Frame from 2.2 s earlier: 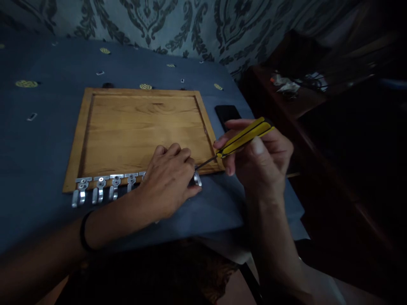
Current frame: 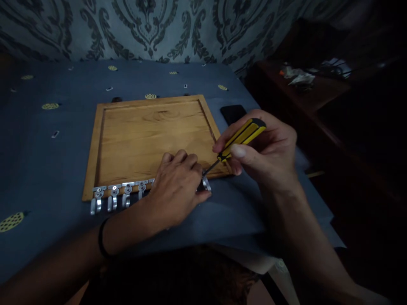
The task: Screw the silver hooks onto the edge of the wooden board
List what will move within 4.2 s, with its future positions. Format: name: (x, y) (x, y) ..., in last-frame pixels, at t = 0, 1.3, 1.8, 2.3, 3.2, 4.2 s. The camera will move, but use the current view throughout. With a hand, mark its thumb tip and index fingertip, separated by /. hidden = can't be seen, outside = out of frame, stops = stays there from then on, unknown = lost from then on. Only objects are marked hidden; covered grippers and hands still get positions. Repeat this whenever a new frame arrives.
yellow and black screwdriver: (235, 145) (245, 144) (241, 146) (244, 148) (261, 138) (242, 149)
right hand: (229, 148)/(228, 138) (245, 137)/(235, 131) (243, 142)/(228, 134) (240, 149)/(234, 138) (255, 133)/(248, 136) (238, 150)/(233, 143)

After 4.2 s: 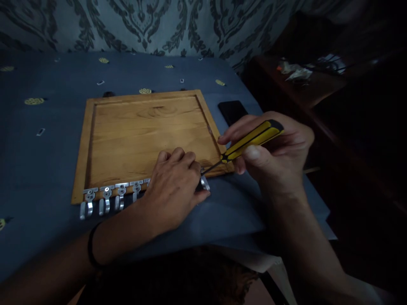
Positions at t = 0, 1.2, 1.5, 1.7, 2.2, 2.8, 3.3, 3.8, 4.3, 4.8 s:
yellow and black screwdriver: (244, 146) (246, 144) (243, 143) (241, 143) (243, 148) (242, 149) (266, 135) (245, 143) (242, 148) (244, 149)
right hand: (239, 147)/(234, 139) (244, 141)/(241, 134) (251, 134)/(235, 126) (249, 134)/(233, 127) (250, 149)/(237, 128) (246, 148)/(234, 132) (291, 114)/(272, 116) (251, 133)/(246, 130) (245, 150)/(232, 133) (246, 144)/(242, 141)

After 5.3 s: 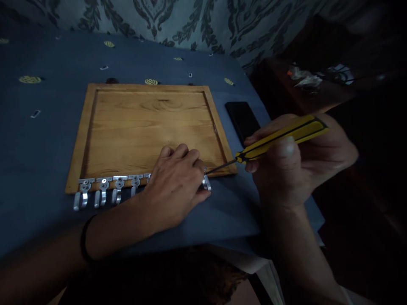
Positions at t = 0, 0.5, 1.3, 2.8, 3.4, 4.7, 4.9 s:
yellow and black screwdriver: (267, 146) (260, 152) (260, 155) (263, 158) (258, 158) (253, 157) (253, 155)
right hand: (274, 141)/(266, 134) (251, 153)/(258, 141) (231, 157)/(253, 155) (251, 148)/(249, 156) (229, 152)/(250, 164) (223, 146)/(253, 165) (220, 144)/(253, 164)

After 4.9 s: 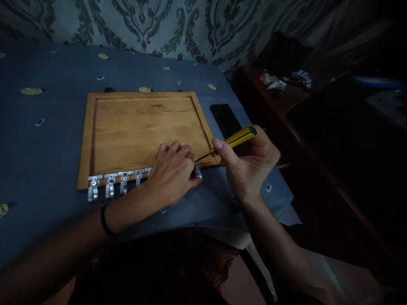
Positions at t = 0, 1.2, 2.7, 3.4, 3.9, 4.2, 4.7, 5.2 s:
yellow and black screwdriver: (228, 144) (248, 142) (226, 141) (241, 136) (231, 141) (228, 143) (229, 141) (224, 144)
right hand: (205, 138)/(230, 151) (246, 132)/(238, 140) (203, 140)/(221, 149) (234, 130)/(231, 135) (218, 137)/(226, 147) (205, 144)/(226, 152) (218, 142)/(215, 132) (200, 148)/(218, 150)

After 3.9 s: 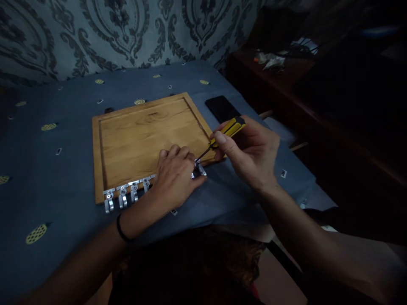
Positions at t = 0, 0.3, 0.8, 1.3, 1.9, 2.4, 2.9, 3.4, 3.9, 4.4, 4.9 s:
yellow and black screwdriver: (222, 136) (220, 139) (219, 137) (216, 140) (224, 138) (218, 138) (216, 139) (217, 137) (238, 131) (225, 138) (223, 138)
right hand: (207, 136)/(219, 143) (197, 145)/(221, 148) (208, 141)/(205, 131) (193, 149)/(212, 148) (203, 141)/(222, 145) (197, 143)/(214, 146) (191, 140)/(221, 147) (193, 138)/(221, 146) (224, 120)/(243, 139) (206, 132)/(224, 144) (205, 134)/(222, 145)

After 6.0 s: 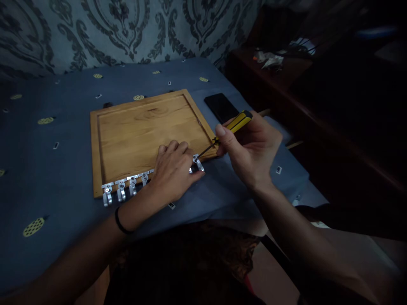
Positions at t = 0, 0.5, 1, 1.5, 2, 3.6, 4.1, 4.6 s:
yellow and black screwdriver: (226, 132) (222, 131) (227, 129) (222, 136) (218, 134) hidden (217, 131) (225, 129)
left hand: (200, 169)/(191, 162) (201, 171)/(191, 161) (229, 131)/(227, 122) (234, 122)/(234, 128) (226, 121)/(228, 124) unknown
right hand: (208, 129)/(226, 139) (202, 132)/(220, 139) (205, 136)/(223, 145) (208, 158)/(212, 140) (200, 176)/(191, 158) (200, 172)/(197, 160) stops

